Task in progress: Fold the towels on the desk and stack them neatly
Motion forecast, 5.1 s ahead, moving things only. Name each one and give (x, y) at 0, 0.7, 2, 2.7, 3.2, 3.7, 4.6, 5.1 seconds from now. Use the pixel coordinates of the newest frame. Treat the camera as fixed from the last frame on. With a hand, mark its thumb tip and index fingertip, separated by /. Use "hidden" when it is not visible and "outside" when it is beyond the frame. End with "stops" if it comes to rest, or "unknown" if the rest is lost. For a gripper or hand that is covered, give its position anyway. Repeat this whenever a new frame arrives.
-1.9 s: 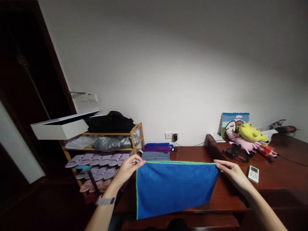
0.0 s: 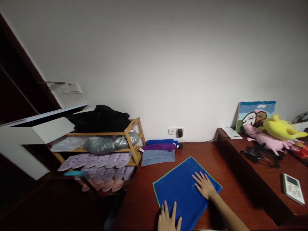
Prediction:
blue towel with green trim: (185, 191) (189, 196) (187, 192) stops
left hand: (175, 214)/(174, 200) (176, 228)/(180, 213) (197, 176)/(197, 169) (177, 168)/(175, 162) (198, 174)/(197, 167) (177, 168)/(174, 162) (193, 174)/(191, 166) (178, 170)/(174, 164)
right hand: (195, 184)/(192, 175) (199, 182)/(198, 174) (199, 172)/(201, 166) (199, 172)/(201, 165) (200, 172)/(200, 166) (199, 172)/(201, 165) stops

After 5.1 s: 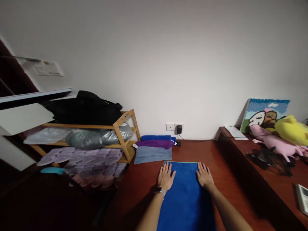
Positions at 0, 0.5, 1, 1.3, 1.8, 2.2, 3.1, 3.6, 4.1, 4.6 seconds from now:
blue towel with green trim: (184, 194) (184, 194) (184, 194) (184, 194) (184, 194) (184, 194) (184, 195) (191, 185) stops
left hand: (175, 171)/(171, 164) (196, 187)/(193, 176) (172, 186)/(167, 176) (192, 197)/(190, 184) (172, 195)/(169, 182) (163, 222)/(162, 208) outside (206, 227)/(205, 207) (158, 219)/(156, 204) (174, 177)/(173, 168)
right hand: (198, 172)/(199, 164) (199, 183)/(200, 174) (199, 185)/(201, 176) (201, 197)/(202, 185) (201, 196)/(203, 184) (208, 217)/(205, 204) outside (203, 219)/(201, 202) (203, 208)/(203, 195) (196, 178)/(198, 169)

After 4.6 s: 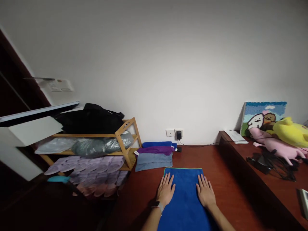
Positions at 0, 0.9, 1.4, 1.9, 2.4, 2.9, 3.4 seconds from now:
left hand: (174, 184)/(174, 175) (202, 179)/(200, 170) (186, 196)/(185, 184) (195, 225)/(192, 207) outside/(196, 220) outside/(192, 225) outside
right hand: (198, 184)/(199, 175) (205, 172)/(206, 165) (209, 187)/(208, 177) (218, 214)/(217, 200) (218, 226)/(217, 208) (217, 227)/(218, 210) outside/(219, 213)

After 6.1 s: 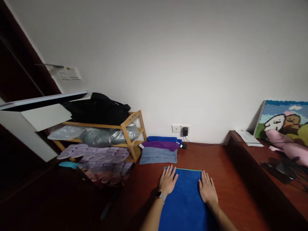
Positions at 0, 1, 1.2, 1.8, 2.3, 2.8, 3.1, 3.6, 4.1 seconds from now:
left hand: (178, 175)/(177, 167) (193, 181)/(191, 171) (178, 176)/(175, 167) (191, 176)/(190, 167) (173, 172)/(171, 164) (171, 169)/(170, 162) (194, 189)/(193, 178) (165, 191)/(164, 179) (187, 215)/(186, 198)

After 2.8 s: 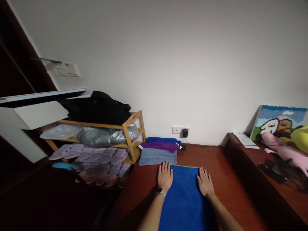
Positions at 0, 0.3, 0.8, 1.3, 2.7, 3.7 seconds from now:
left hand: (172, 171)/(170, 163) (195, 191)/(194, 180) (166, 194)/(164, 181) (189, 218)/(187, 200) outside (142, 203)/(142, 192)
right hand: (198, 178)/(201, 170) (198, 194)/(201, 183) (200, 194)/(203, 184) (203, 213)/(205, 199) outside/(206, 220) (188, 191)/(191, 180)

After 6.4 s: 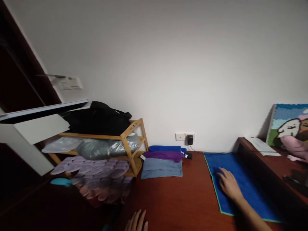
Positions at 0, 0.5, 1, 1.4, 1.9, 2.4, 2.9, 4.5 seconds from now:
gray-blue towel with lettering: (162, 168) (159, 170) (157, 213) outside outside outside outside outside
right hand: (217, 180)/(214, 173) (175, 183)/(171, 178) outside outside outside outside outside outside

